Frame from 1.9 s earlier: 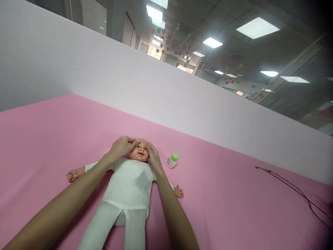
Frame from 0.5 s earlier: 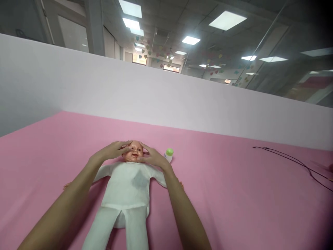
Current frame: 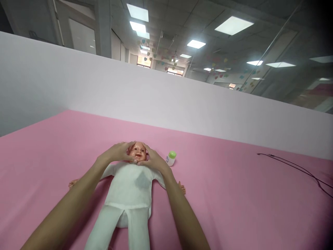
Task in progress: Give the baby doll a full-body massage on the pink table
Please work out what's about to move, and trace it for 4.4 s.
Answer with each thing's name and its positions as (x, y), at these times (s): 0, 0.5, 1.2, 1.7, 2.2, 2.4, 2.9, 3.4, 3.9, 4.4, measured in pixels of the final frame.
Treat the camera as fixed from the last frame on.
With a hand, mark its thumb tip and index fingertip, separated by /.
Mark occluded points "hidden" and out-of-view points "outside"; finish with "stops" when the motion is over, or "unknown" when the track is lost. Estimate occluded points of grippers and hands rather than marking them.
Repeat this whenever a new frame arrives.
left hand: (137, 158)/(134, 153) (129, 166)/(126, 160) (122, 175)/(123, 162) (98, 171)/(85, 175) (100, 159)/(95, 155) (106, 159)/(95, 146) (115, 175)/(125, 175) (108, 161)/(108, 162) (115, 176)/(126, 174) (110, 163)/(112, 160)
right hand: (138, 164)/(141, 143) (143, 166)/(145, 166) (144, 176)/(149, 166) (177, 176)/(181, 183) (178, 165)/(177, 170) (163, 171)/(167, 167) (153, 184)/(145, 182) (164, 170)/(166, 170) (153, 187)/(143, 183) (158, 174)/(160, 171)

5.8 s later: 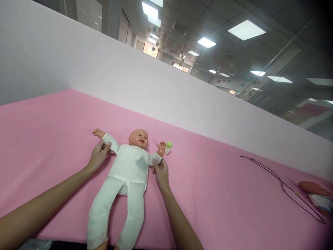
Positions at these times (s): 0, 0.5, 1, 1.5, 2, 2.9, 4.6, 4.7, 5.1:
left hand: (113, 142)/(113, 145) (118, 156)/(129, 154) (115, 145)/(117, 143) (119, 151)/(124, 145) (121, 154)/(129, 152) (101, 141)/(98, 139) (143, 144)/(154, 145) (137, 147)/(142, 143) (118, 153)/(117, 144)
right hand: (153, 160)/(154, 160) (147, 168)/(144, 164) (153, 161)/(154, 159) (149, 164)/(151, 159) (147, 168)/(147, 163) unknown

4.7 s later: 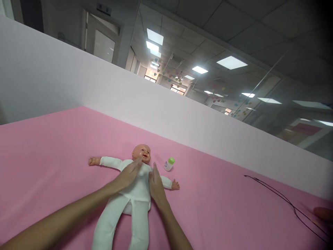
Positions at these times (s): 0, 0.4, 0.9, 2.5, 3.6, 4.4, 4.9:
left hand: (143, 162)/(146, 158) (123, 168)/(121, 159) (120, 172)/(120, 161) (129, 153)/(126, 155) (125, 158)/(126, 157) (129, 155)/(124, 163) (117, 172)/(116, 172)
right hand: (150, 170)/(153, 162) (156, 179)/(162, 173) (156, 181)/(157, 175) (153, 162)/(153, 166) (155, 170)/(153, 169) (153, 165)/(154, 172) (154, 182)/(155, 182)

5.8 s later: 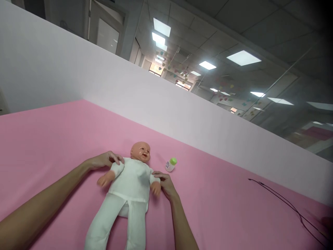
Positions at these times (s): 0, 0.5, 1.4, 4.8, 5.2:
baby doll in white outfit: (130, 188) (129, 188) (130, 189) (128, 198) (128, 194)
left hand: (118, 168)/(119, 167) (126, 156)/(125, 160) (124, 162)/(125, 161) (136, 166)/(156, 168) (133, 183)/(134, 169)
right hand: (153, 181)/(154, 178) (154, 168)/(154, 175) (153, 175)/(152, 173) (137, 178)/(147, 156) (134, 192)/(137, 175)

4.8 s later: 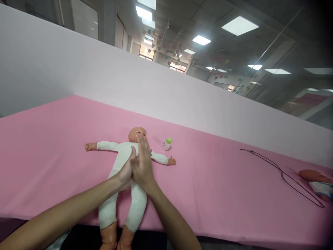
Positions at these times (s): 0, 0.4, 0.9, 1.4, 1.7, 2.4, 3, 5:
left hand: (132, 145)/(150, 145) (133, 159)/(133, 150) (136, 157)/(132, 145) (133, 173)/(132, 156) (137, 154)/(133, 143) (138, 164)/(138, 151) (134, 169)/(133, 155) unknown
right hand: (133, 153)/(141, 136) (134, 167)/(136, 155) (139, 155)/(144, 148) (132, 168)/(136, 155) (136, 154)/(141, 145) (134, 161)/(136, 150) (134, 166)/(139, 155) (173, 153)/(173, 156)

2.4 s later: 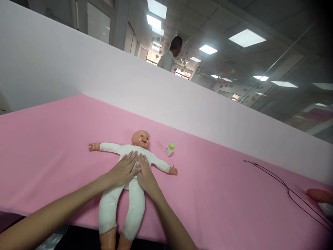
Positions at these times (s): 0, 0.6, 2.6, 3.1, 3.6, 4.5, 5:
left hand: (141, 169)/(140, 155) (136, 173)/(136, 159) unknown
right hand: (136, 165)/(139, 154) (136, 170)/(141, 159) (176, 160)/(175, 163) (145, 153)/(146, 158) (170, 153)/(169, 157) (171, 155)/(171, 160) (155, 154)/(155, 159)

